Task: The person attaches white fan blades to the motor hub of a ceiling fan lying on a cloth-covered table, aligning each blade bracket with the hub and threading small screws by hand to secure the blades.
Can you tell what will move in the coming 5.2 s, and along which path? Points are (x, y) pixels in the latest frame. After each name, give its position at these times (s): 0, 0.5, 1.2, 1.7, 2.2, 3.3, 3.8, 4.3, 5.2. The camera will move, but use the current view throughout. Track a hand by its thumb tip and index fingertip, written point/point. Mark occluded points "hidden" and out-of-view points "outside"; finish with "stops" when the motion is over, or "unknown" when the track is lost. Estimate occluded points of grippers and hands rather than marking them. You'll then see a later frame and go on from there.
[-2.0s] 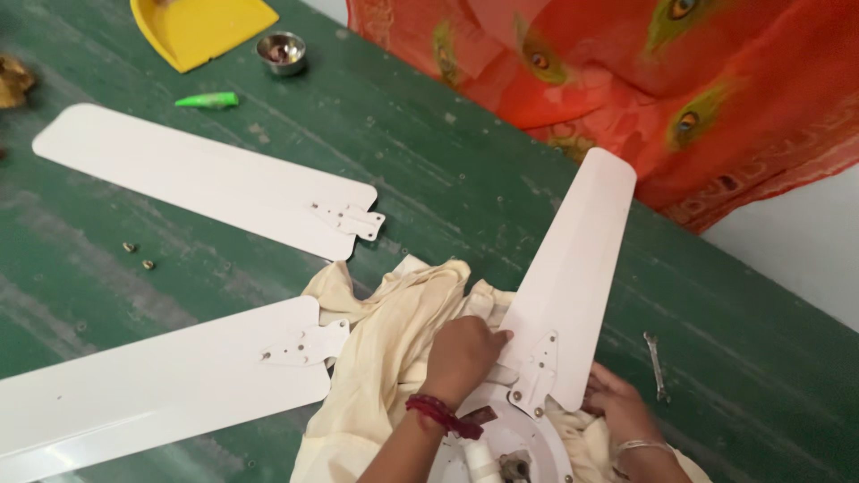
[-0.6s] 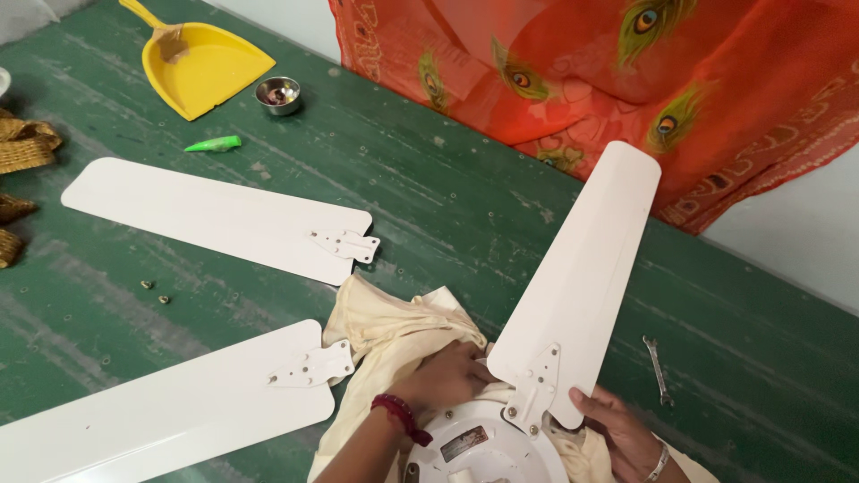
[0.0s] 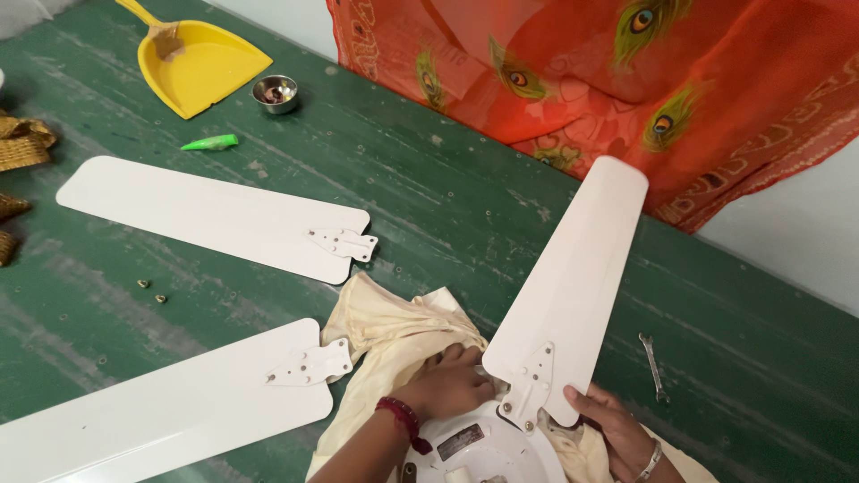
white fan blade: (569, 293) (564, 296) (582, 269) (581, 256) (580, 251) (571, 252) (573, 261) stops
round white fan motor hub: (486, 456) (493, 456) (501, 453) (510, 453) (504, 448) (496, 459) stops
left hand: (492, 391)/(494, 389) (512, 330)/(511, 335) (527, 330)/(523, 294) (537, 306)/(542, 297) (535, 306)/(541, 294) (542, 308)/(545, 296) stops
right hand: (569, 390)/(547, 385) (570, 389)/(549, 386) (573, 384)/(563, 369) (574, 385)/(565, 366) (595, 379)/(606, 357) (520, 418)/(520, 407) (535, 409)/(527, 397) (518, 411)/(518, 400) (522, 411)/(514, 400)

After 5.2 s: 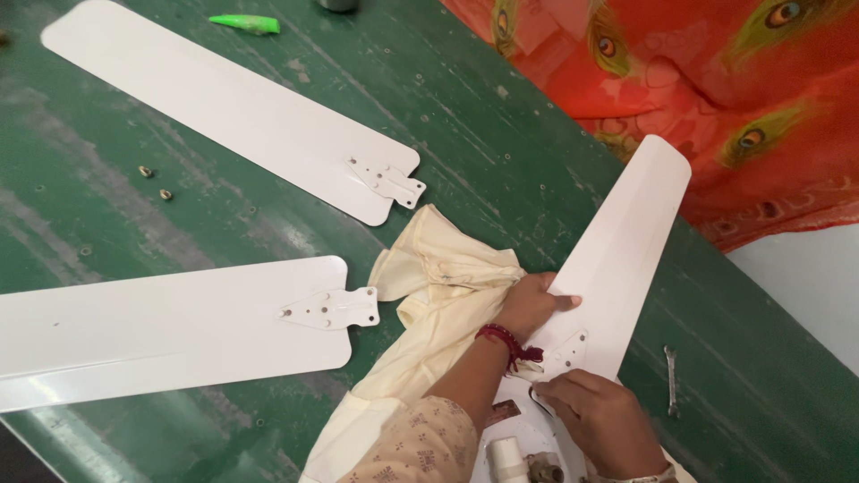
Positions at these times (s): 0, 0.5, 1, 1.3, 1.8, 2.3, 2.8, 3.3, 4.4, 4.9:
white fan blade: (619, 262) (625, 247) (625, 248) (614, 257) (612, 256) (612, 256) (609, 258) (610, 254) (603, 258) (602, 270)
round white fan motor hub: (526, 447) (525, 445) (525, 458) (525, 460) (523, 462) (515, 467) (516, 465) (512, 463) stops
left hand: (578, 301)/(575, 291) (578, 299)/(579, 288) (577, 297)/(578, 286) (574, 298)/(573, 288) (572, 298)/(572, 288) (571, 297)/(571, 287) (569, 297)/(569, 287) (567, 297)/(569, 287) (561, 293)/(557, 289) (563, 290)/(550, 289)
right hand: (546, 400)/(538, 387) (541, 390)/(549, 383) (540, 403)/(540, 396) (535, 399)/(549, 395) (545, 403)/(541, 390) (545, 407)/(535, 396) (540, 409)/(543, 397) (546, 406)/(543, 397) (542, 408)/(539, 396) (538, 405)/(555, 400)

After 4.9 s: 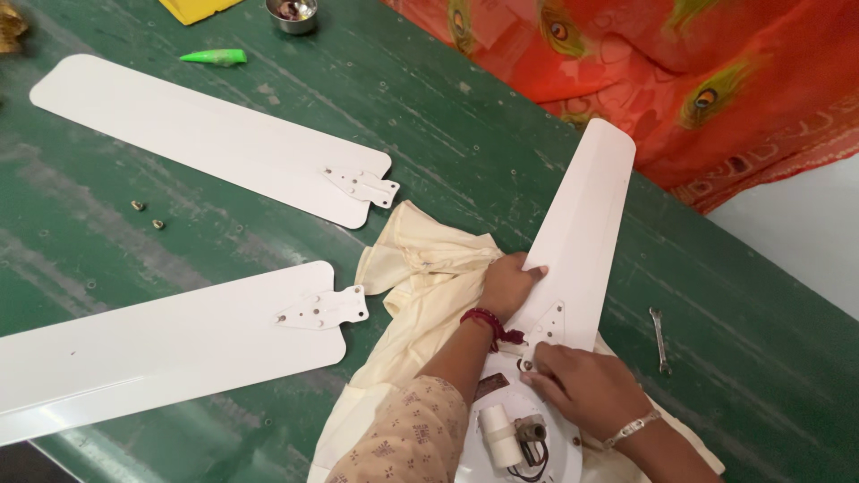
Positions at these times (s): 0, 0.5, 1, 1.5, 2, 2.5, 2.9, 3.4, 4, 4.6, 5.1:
white fan blade: (580, 241) (572, 252) (567, 249) (578, 254) (561, 242) (566, 243) (554, 248) (592, 219) (602, 210) (584, 210) (554, 207)
round white fan motor hub: (519, 429) (509, 425) (501, 417) (508, 424) (484, 393) (489, 403) (485, 386) (479, 388) (491, 391) (496, 397) (501, 398)
cream cloth: (419, 309) (419, 309) (419, 309) (422, 316) (417, 305) (413, 295) (413, 295) (437, 294) (449, 290) stops
left hand: (547, 266)/(536, 267) (513, 270)/(508, 266) (433, 378)/(425, 372) (528, 320)/(500, 315) (466, 321)/(477, 300) (475, 338)/(484, 305) (484, 338)/(489, 301) (441, 332)/(426, 275) (488, 340)/(482, 339) (488, 349)/(501, 330) (499, 321)/(506, 319)
right hand: (529, 375)/(546, 369) (581, 337)/(584, 328) (582, 322)/(572, 337) (580, 408)/(600, 402) (562, 370)/(579, 347) (610, 303)/(601, 306) (584, 270)/(577, 264) (609, 275)/(602, 266) (616, 275)/(611, 264) (612, 270)/(605, 258) (590, 256)/(586, 243)

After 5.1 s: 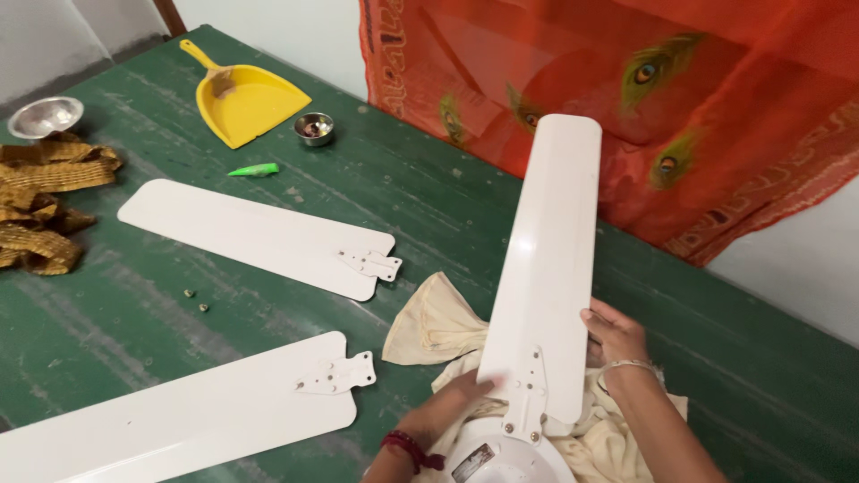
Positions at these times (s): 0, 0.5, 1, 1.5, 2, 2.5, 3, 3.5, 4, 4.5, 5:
white fan blade: (548, 268) (549, 279) (546, 286) (542, 271) (541, 271) (540, 273) (538, 278) (537, 275) (536, 276) (534, 274) (530, 281)
round white fan motor hub: (510, 459) (511, 463) (509, 465) outside stops
left hand: (497, 379)/(508, 377) (510, 386)/(516, 357) (508, 389)/(516, 360) (508, 389)/(518, 360) (510, 389)/(516, 359) (515, 386)/(521, 361) (516, 386)/(521, 360) (511, 387)/(519, 359) (517, 388)/(522, 361) (522, 387)/(525, 363) (519, 386)/(519, 368)
right hand: (584, 312)/(581, 300) (586, 316)/(582, 304) (583, 321)/(581, 311) (512, 432)/(508, 417) (512, 428)/(516, 419) (516, 426)/(519, 423) (508, 426)/(520, 425) (517, 433)/(514, 421) (523, 428)/(519, 421) (519, 428)/(532, 422) (527, 423)/(523, 418)

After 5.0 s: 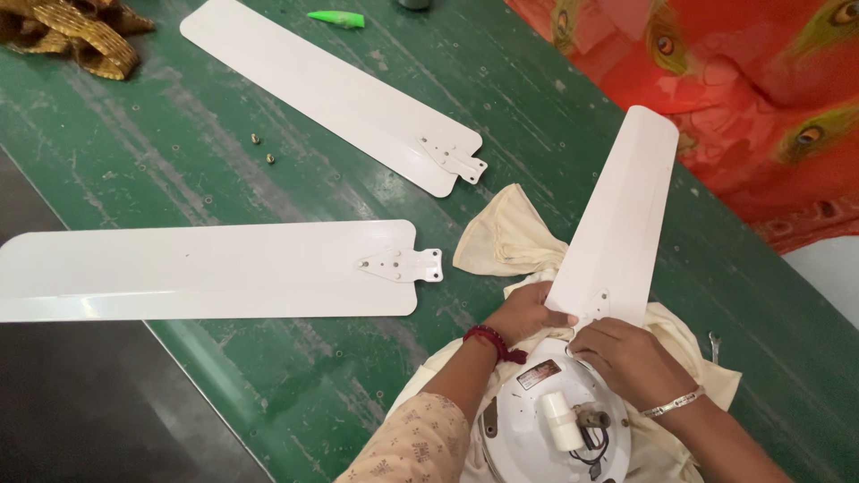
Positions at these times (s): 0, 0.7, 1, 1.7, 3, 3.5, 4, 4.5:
white fan blade: (617, 221) (614, 219) (614, 216) (614, 232) (627, 251) (624, 256) (621, 245) (638, 255)
left hand: (574, 321)/(574, 305) (573, 319)/(575, 301) (572, 320)/(571, 300) (572, 316)/(573, 299) (473, 407)/(475, 377) (473, 400)/(502, 317) (496, 375)/(525, 335) (508, 363)/(529, 330)
right hand: (582, 356)/(578, 351) (575, 361)/(575, 344) (582, 358)/(571, 347) (625, 342)/(633, 349) (589, 401)/(609, 388) (601, 402)/(613, 362) (611, 407)/(606, 384) (613, 413)/(618, 388)

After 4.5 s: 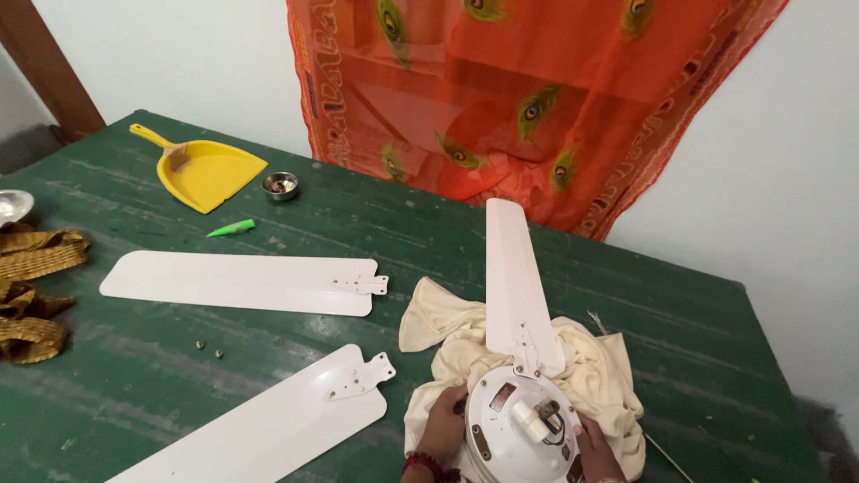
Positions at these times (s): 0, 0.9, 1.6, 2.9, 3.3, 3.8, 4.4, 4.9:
white fan blade: (255, 436) (265, 418) (270, 415) (269, 447) (286, 482) outside outside outside
left hand: (479, 406)/(480, 374) (375, 362)/(374, 340) (293, 411)/(263, 371) (400, 462)/(389, 389) (393, 478)/(430, 429) outside/(442, 443) outside/(419, 453) outside/(409, 438)
right hand: (562, 397)/(558, 380) (468, 324)/(464, 317) (368, 390)/(385, 389) (431, 420)/(434, 414) (457, 457)/(457, 447) outside/(463, 478) outside (441, 473)/(437, 463)

